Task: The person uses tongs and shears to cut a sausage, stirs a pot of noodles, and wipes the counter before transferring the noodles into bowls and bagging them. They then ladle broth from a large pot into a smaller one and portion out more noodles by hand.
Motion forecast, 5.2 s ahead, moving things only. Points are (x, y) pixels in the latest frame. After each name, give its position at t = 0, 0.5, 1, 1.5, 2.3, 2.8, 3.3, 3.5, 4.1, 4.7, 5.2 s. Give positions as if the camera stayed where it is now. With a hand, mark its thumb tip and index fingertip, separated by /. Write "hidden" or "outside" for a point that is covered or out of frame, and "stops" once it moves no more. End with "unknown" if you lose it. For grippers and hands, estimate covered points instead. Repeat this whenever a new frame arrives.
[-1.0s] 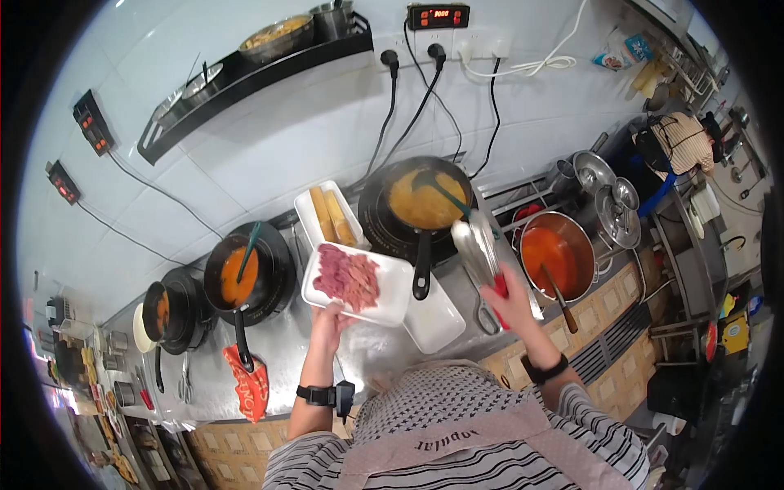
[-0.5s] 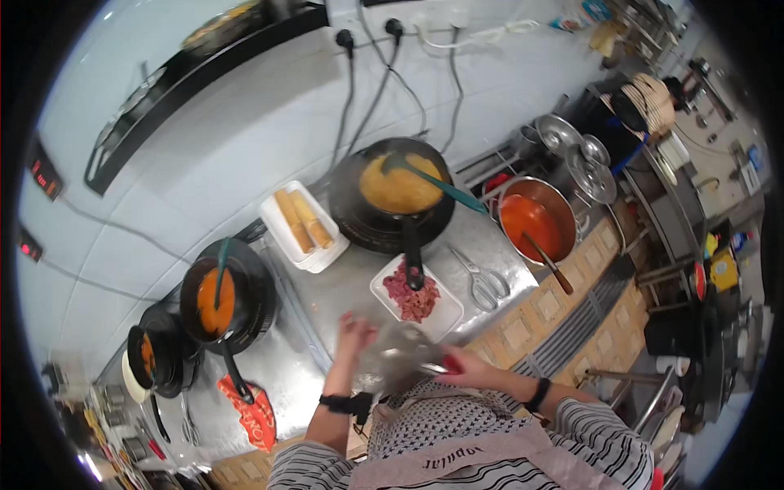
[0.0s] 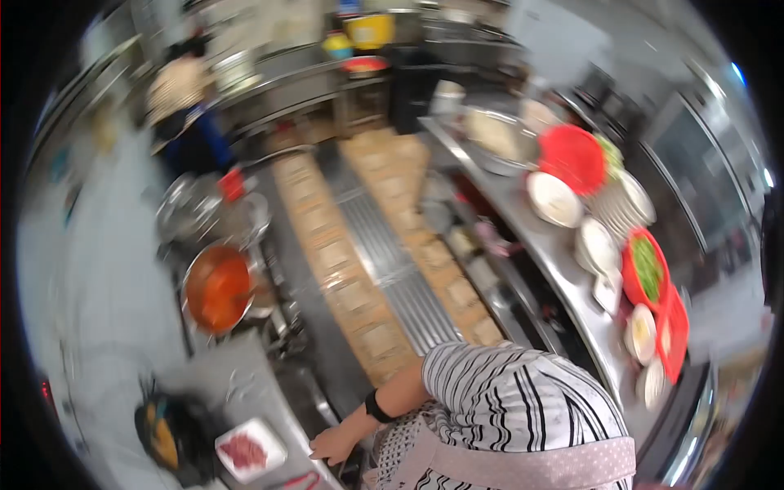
handful of pale noodles: hidden hidden hidden hidden (529, 113) (515, 110) (527, 120) (532, 117) (521, 116) (511, 109) (486, 91)
left hand: (297, 466)/(295, 461) (376, 286)/(357, 281) (514, 137)/(515, 129) (511, 139)/(511, 133) (532, 106)/(524, 104) (521, 89)/(522, 92) (522, 101)/(518, 103) (530, 123)/(522, 118) (522, 108)/(521, 112) (513, 98)/(512, 102) (483, 81)/(483, 84)
right hand: (333, 459)/(319, 453) (561, 220)/(565, 215) (519, 142)/(520, 141) (509, 126)/(510, 124) (543, 109)/(537, 102) (524, 128)/(517, 118) (545, 114)/(541, 113) (549, 106)/(543, 104) (527, 121)/(523, 116) (519, 114)/(511, 116) (528, 144)/(528, 145)

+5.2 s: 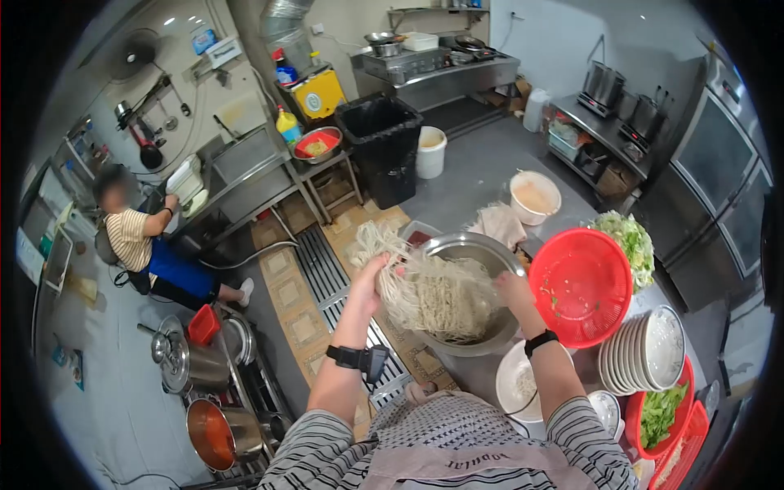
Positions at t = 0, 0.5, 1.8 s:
handful of pale noodles: (390, 269) (376, 291) (535, 382)
left hand: (381, 255)/(387, 251) (361, 268)/(369, 264) (542, 378)/(542, 371)
right hand: (502, 283)/(502, 282) (456, 288)/(449, 277) (553, 394)/(561, 375)

